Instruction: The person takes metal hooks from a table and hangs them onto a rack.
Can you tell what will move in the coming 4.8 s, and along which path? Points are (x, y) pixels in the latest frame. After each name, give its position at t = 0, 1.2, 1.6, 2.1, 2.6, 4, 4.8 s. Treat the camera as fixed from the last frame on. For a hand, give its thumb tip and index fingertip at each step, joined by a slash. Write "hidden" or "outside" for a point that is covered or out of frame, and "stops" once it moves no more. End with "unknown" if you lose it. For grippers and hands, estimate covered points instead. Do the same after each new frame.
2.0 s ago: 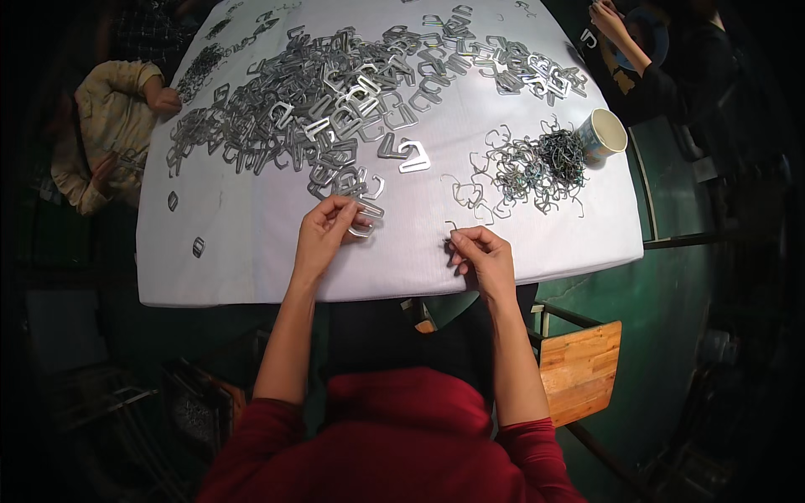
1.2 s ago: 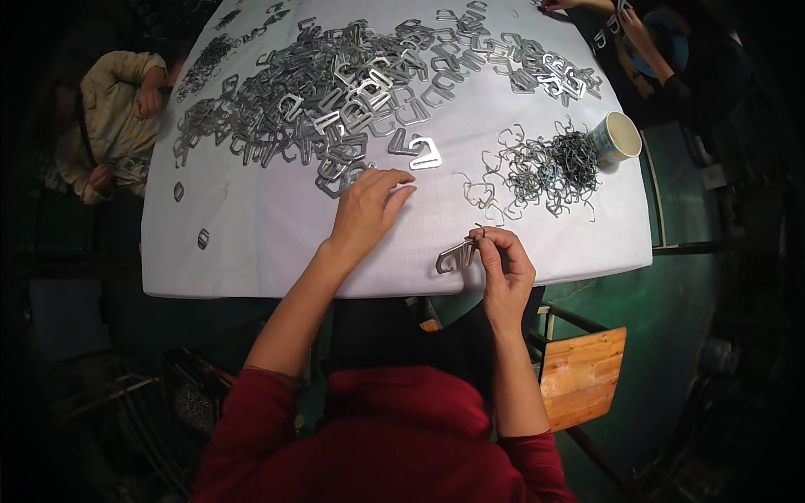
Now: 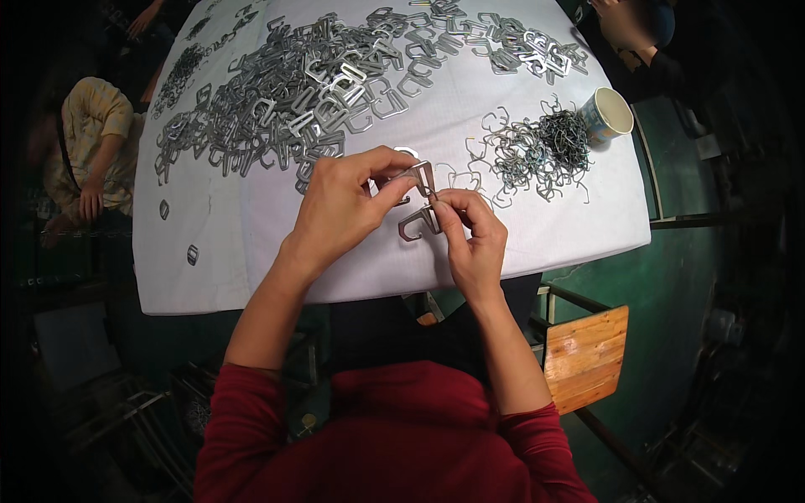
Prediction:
chain of linked metal hooks: (419, 224) (417, 174) (446, 184) (441, 191) (409, 165) (326, 176) (407, 216)
flat silver metal hook: (415, 177) (411, 166) (442, 176) hidden hidden hidden hidden
flat silver metal hook: (405, 155) hidden (400, 164) (403, 150) (425, 102) (344, 135) (412, 192)
thin bent wire hook: hidden (446, 157) (487, 163) (467, 162) (421, 148) hidden hidden
thin bent wire hook: hidden hidden hidden hidden hidden (470, 96) (515, 147)
left hand: (408, 181)/(410, 166) (404, 168)/(402, 155) (394, 166)/(384, 151) (402, 148)/(407, 142) (395, 133)/(423, 117) (323, 185)/(334, 168) (334, 274)/(340, 238)
right hand: (440, 206)/(438, 201) (451, 166)/(464, 150) (491, 173)/(511, 163) (471, 176)/(488, 171) (429, 143)/(446, 140) (473, 96)/(480, 96) (502, 182)/(510, 168)

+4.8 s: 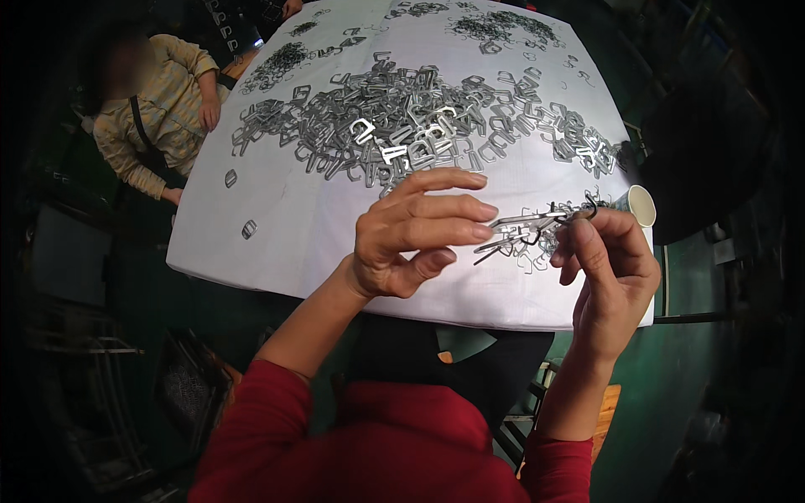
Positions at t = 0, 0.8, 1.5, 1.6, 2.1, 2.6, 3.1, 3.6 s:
chain of linked metal hooks: (518, 234) (518, 376) (490, 361) (498, 355) (497, 355) (482, 350) (487, 349) (490, 360)
flat silver metal hook: hidden (427, 219) (514, 342) (515, 352) (500, 357) (488, 357) (490, 351) (489, 365)
thin bent wire hook: (586, 207) (555, 381) (508, 358) hidden hidden hidden hidden hidden
thin bent wire hook: hidden hidden hidden hidden hidden (529, 266) (525, 350) (513, 373)
left hand: (463, 257)/(480, 234) (420, 216)/(421, 207) (491, 339)/(502, 321) (490, 351)/(500, 337) (475, 356)/(483, 348) (463, 356)/(472, 352) (463, 352)/(472, 345) (467, 366)/(477, 354)
right hand: (578, 224)/(580, 219) (550, 388)/(560, 385) (506, 366)/(509, 364) (503, 364)/(508, 361) (542, 293)/(547, 291) (534, 264)/(540, 262) (532, 356)/(543, 343) (510, 380)/(527, 386)

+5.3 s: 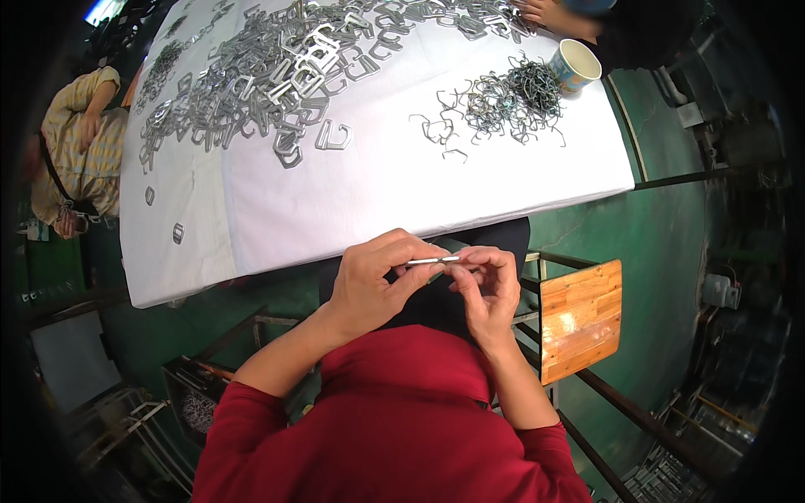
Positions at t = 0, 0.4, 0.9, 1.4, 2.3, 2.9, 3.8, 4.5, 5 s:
chain of linked metal hooks: (433, 260) (428, 266) (424, 264) (418, 260) (418, 269) (418, 261) (416, 252) (425, 252) (417, 260)
flat silver metal hook: (332, 136) (332, 136) (332, 136) (332, 136) (345, 141) (432, 232) (431, 258) (431, 250) (431, 265)
thin bent wire hook: hidden hidden (449, 108) (451, 252) (445, 267) (435, 249) hidden hidden hidden
thin bent wire hook: hidden hidden hidden hidden hidden hidden (450, 112) (464, 241) (470, 258)
left hand: (432, 266)/(439, 254) (429, 271)/(437, 256) (428, 269)/(434, 254) (421, 265)/(418, 252) (328, 141)/(329, 137) (402, 241)/(417, 216) (411, 269)/(420, 244) (407, 261)/(412, 242) (317, 166)/(312, 152)
right hand: (455, 267)/(470, 258) (456, 100)/(462, 99) (450, 89)/(450, 97) (461, 266)/(481, 261) (451, 275)/(469, 284) (442, 257)/(454, 263) (462, 110)/(461, 105) (474, 240)/(495, 222) (469, 267)/(503, 280)

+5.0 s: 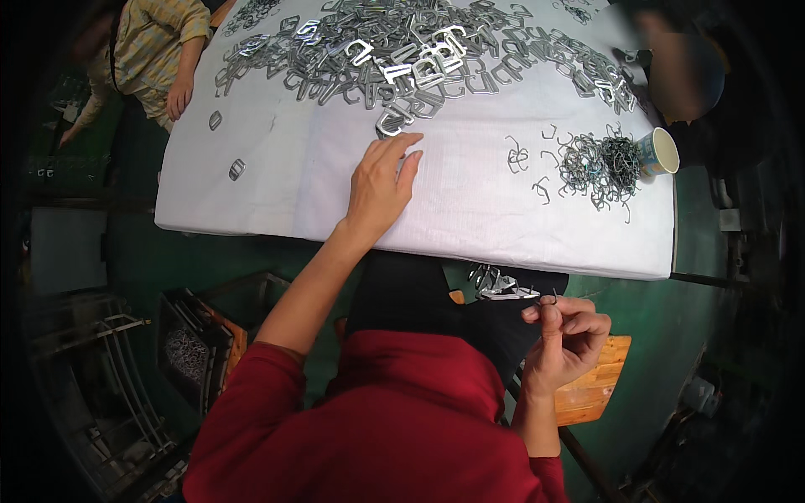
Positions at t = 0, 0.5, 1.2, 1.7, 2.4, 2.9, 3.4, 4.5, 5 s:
chain of linked metal hooks: (502, 285) (499, 286) (514, 285) (509, 295) (515, 285) (518, 296) (496, 296) (512, 284) (507, 276)
flat silver metal hook: (392, 122) (373, 102) (537, 281) (519, 294) (520, 285) (519, 296) (510, 308) hidden hidden
flat silver metal hook: hidden hidden hidden hidden hidden hidden (420, 96) (514, 282) (508, 276)
thin bent wire hook: (548, 298) (530, 294) hidden hidden hidden hidden hidden hidden hidden
thin bent wire hook: hidden hidden hidden (538, 188) (547, 290) (545, 302) (536, 312) hidden hidden
thin bent wire hook: hidden hidden hidden hidden hidden hidden hidden (512, 141) (554, 255)
left hand: (420, 161)/(419, 146) (383, 100)/(374, 97) (503, 281)/(515, 271) (489, 293)/(502, 284) (493, 286)/(504, 279) (493, 295)/(506, 283) (430, 107)/(423, 94) (495, 286)/(503, 276) (490, 279)/(500, 272)
right hand: (546, 305)/(568, 325) (528, 309)/(548, 320) (513, 296)/(528, 302) (547, 177)/(549, 171) (551, 292)/(553, 290) (537, 310)/(541, 309) (528, 317)/(535, 316) (518, 143)/(523, 144) (559, 254)/(572, 246)

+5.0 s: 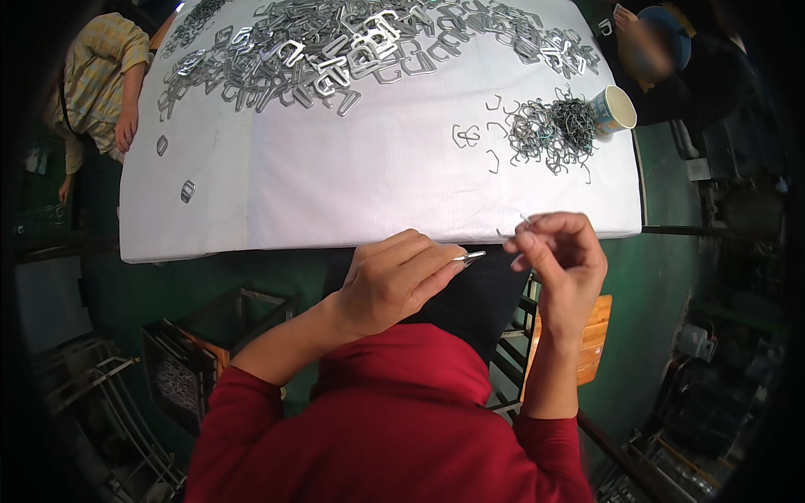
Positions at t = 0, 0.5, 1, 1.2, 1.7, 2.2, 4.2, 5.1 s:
chain of linked metal hooks: (467, 257) (454, 262) (448, 267) (441, 269) (442, 265) (453, 277) outside outside
flat silver metal hook: (468, 257) (468, 269) (469, 275) hidden hidden hidden hidden hidden
flat silver metal hook: hidden hidden (333, 74) (433, 164) (483, 265) (479, 273) hidden hidden
thin bent wire hook: (513, 229) (508, 277) (498, 277) (491, 271) hidden hidden hidden hidden
left hand: (450, 262)/(458, 253) (427, 204)/(428, 188) (348, 80)/(336, 68) (430, 159)/(430, 148) (476, 269)/(491, 256) (467, 278)/(482, 264) (523, 149)/(544, 150) (574, 230)/(577, 228)
right hand: (518, 227)/(532, 217) (500, 287)/(527, 296) (493, 285)/(515, 294) (492, 281)/(508, 288) (494, 268)/(507, 262) (477, 126)/(479, 119) unknown

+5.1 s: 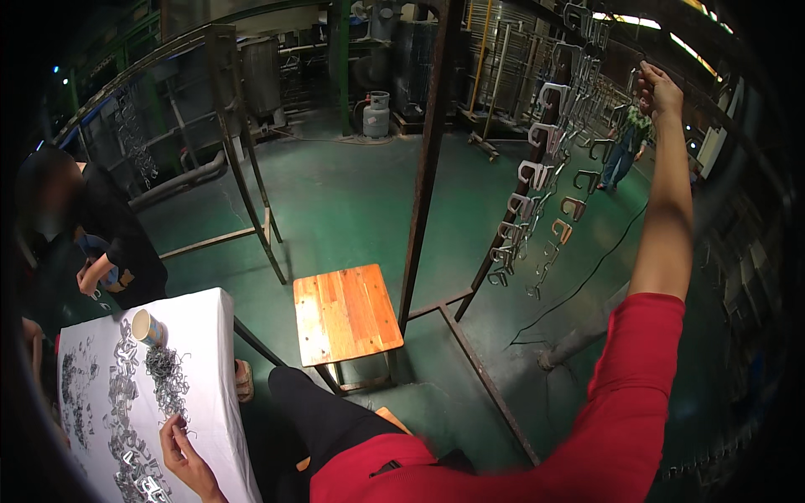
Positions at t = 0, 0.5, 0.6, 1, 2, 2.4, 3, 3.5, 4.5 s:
chain of linked metal hooks: (579, 189) (578, 146) (572, 147) (561, 188) hidden hidden hidden hidden hidden
tangled clump of wire hooks: (165, 375) (165, 375) (165, 375) (165, 375) (166, 389) (155, 419) (161, 412) (160, 399) (163, 404)
left hand: (173, 427)/(177, 417) (177, 427)/(181, 416) (173, 430)/(176, 419) (181, 431)/(185, 421) (215, 482)/(216, 476) (214, 483)/(213, 476) (212, 481)/(211, 475) (213, 481)/(212, 475) outside
right hand: (639, 59)/(641, 63) (621, 24)/(624, 29) (614, 23)/(616, 28) (656, 62)/(663, 65) (162, 381)/(150, 370) (158, 408)/(147, 409) (155, 385)/(146, 392) (163, 414)/(159, 415) (199, 476)/(203, 477)

